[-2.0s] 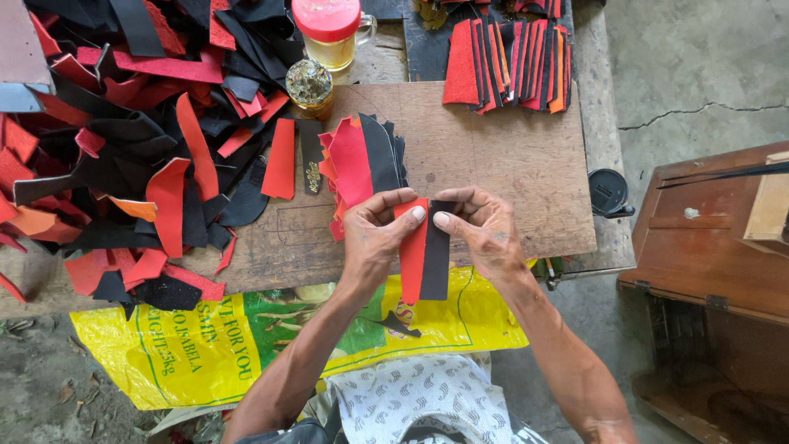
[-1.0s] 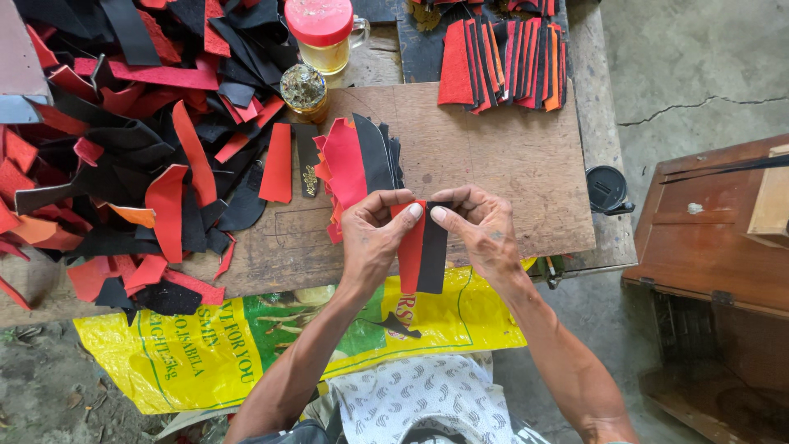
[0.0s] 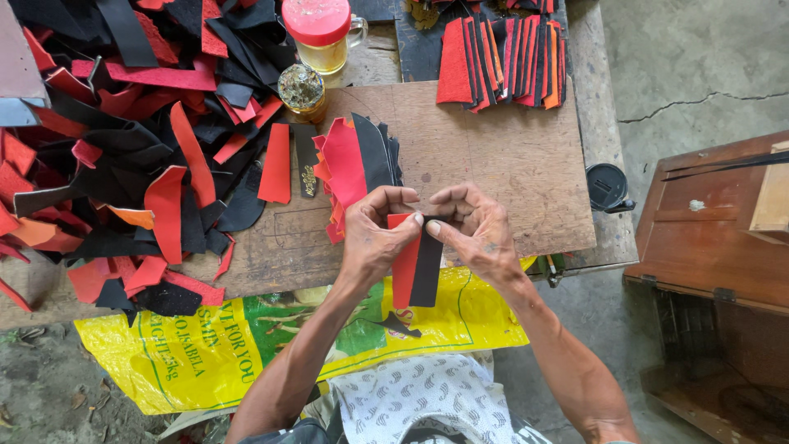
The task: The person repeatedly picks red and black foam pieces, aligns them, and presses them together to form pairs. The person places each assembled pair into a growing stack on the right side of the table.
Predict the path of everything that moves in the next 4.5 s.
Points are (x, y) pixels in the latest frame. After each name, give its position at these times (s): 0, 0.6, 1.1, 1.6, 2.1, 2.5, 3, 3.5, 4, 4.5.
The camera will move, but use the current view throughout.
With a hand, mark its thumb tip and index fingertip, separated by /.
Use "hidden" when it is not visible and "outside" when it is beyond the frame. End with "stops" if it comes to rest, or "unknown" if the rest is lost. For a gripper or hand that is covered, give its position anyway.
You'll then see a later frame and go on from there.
joined red and black foam pair: (415, 259) (424, 242) (420, 245) (418, 245) (422, 231) (410, 221) (398, 204) (376, 180) stops
red foam piece: (454, 65) (454, 65) (454, 65) (454, 65) (454, 65) (454, 65) (454, 65) (454, 65) (454, 65) (472, 64)
left hand: (420, 216)/(417, 199) (412, 205)/(400, 178) (415, 206)/(396, 182) (416, 209)/(406, 184) (406, 210)/(388, 174) (413, 212)/(394, 178) (392, 195)/(380, 160) (387, 160)/(370, 107) (468, 128)/(474, 107) (465, 86)/(481, 70)
right hand: (433, 229)/(437, 203) (438, 218)/(429, 218) (432, 221)/(426, 221) (433, 219)/(422, 215) (434, 232)/(418, 227) (422, 240)/(411, 238) (409, 245)/(405, 254) (502, 177)/(499, 160) (512, 118)/(503, 77) (494, 115)/(485, 101)

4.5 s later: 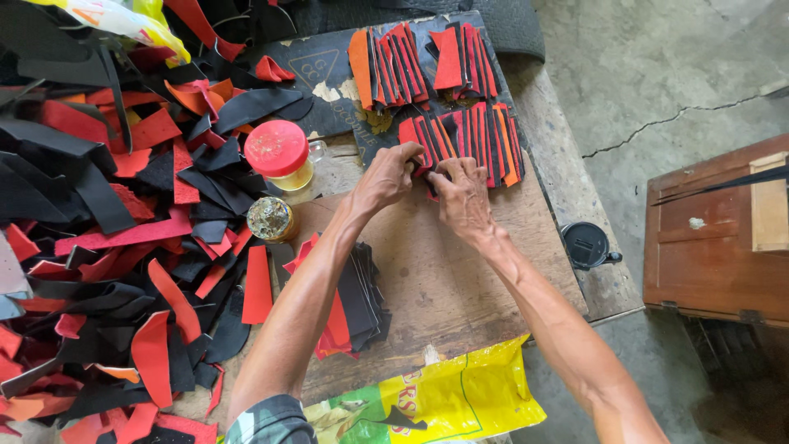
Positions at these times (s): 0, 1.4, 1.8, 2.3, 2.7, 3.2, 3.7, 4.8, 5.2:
red foam piece: (412, 142) (353, 176) (401, 347) (369, 341) (310, 335) (346, 312) (357, 302) (352, 301) (350, 298)
black foam piece: hidden (349, 157) (416, 343) (379, 393) (440, 295) (387, 319) (391, 298) stops
left hand: (408, 165)/(421, 148) (317, 156)/(328, 122) (388, 332)/(389, 307) (344, 330)/(355, 342) (316, 337)/(320, 320) (350, 321)/(344, 304) (360, 341)/(351, 288) (365, 362)/(347, 282) (368, 358)/(344, 279)
right hand: (442, 186)/(430, 175) (437, 183)/(432, 174) (410, 333)/(411, 301) (397, 369)/(409, 363) (453, 323)/(451, 298) (395, 362)/(397, 325) (393, 350)/(389, 297) (389, 343)/(386, 292) (388, 343)/(386, 291)

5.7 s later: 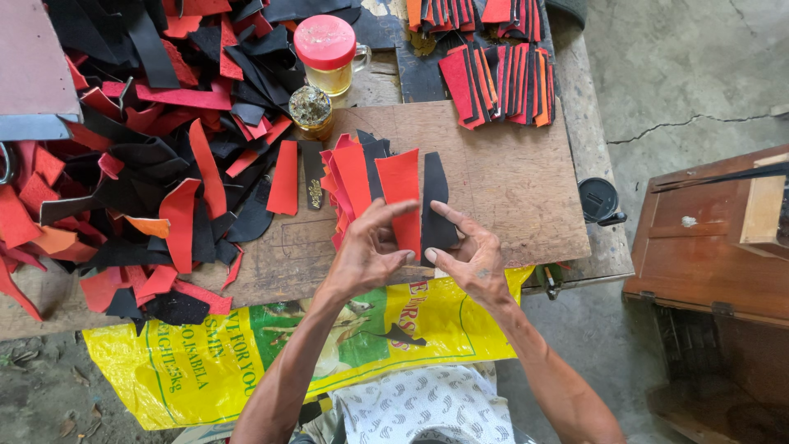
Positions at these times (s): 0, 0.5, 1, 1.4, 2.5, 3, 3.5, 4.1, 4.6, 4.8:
red foam piece: (402, 202) (404, 204) (397, 201) (398, 204) (410, 215) (408, 217) (408, 229) (404, 231) (408, 240) (406, 239)
black foam piece: (436, 208) (435, 211) (439, 210) (439, 208) (444, 221) (440, 223) (438, 233) (436, 235) (438, 244) (437, 242)
left hand: (415, 257)/(416, 197) (415, 260)/(415, 201) (415, 257)/(406, 193) (419, 256)/(409, 201) (418, 245)/(416, 210) (415, 246)/(412, 211) (420, 243)/(418, 210) (416, 245)/(412, 212) stops
right hand: (431, 253)/(435, 204) (430, 255)/(435, 203) (427, 251)/(438, 202) (430, 256)/(439, 209) (436, 251)/(437, 216) stops

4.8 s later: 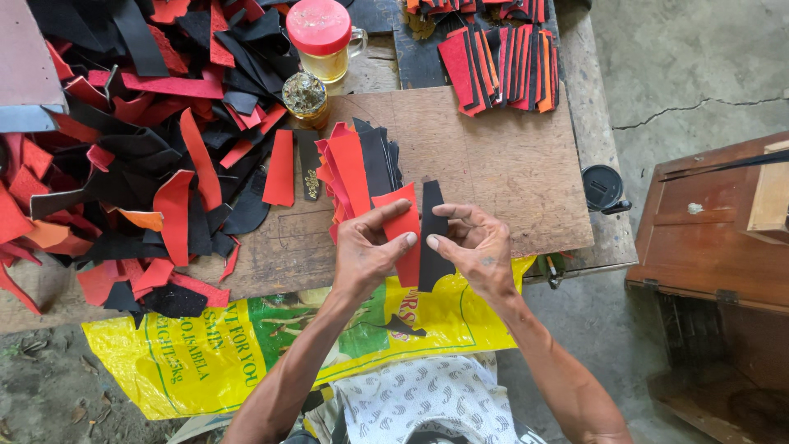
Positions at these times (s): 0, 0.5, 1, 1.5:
red foam piece: (402, 233) (406, 238) (407, 240) (409, 248)
black foam piece: (434, 236) (434, 243) (434, 247) (434, 257)

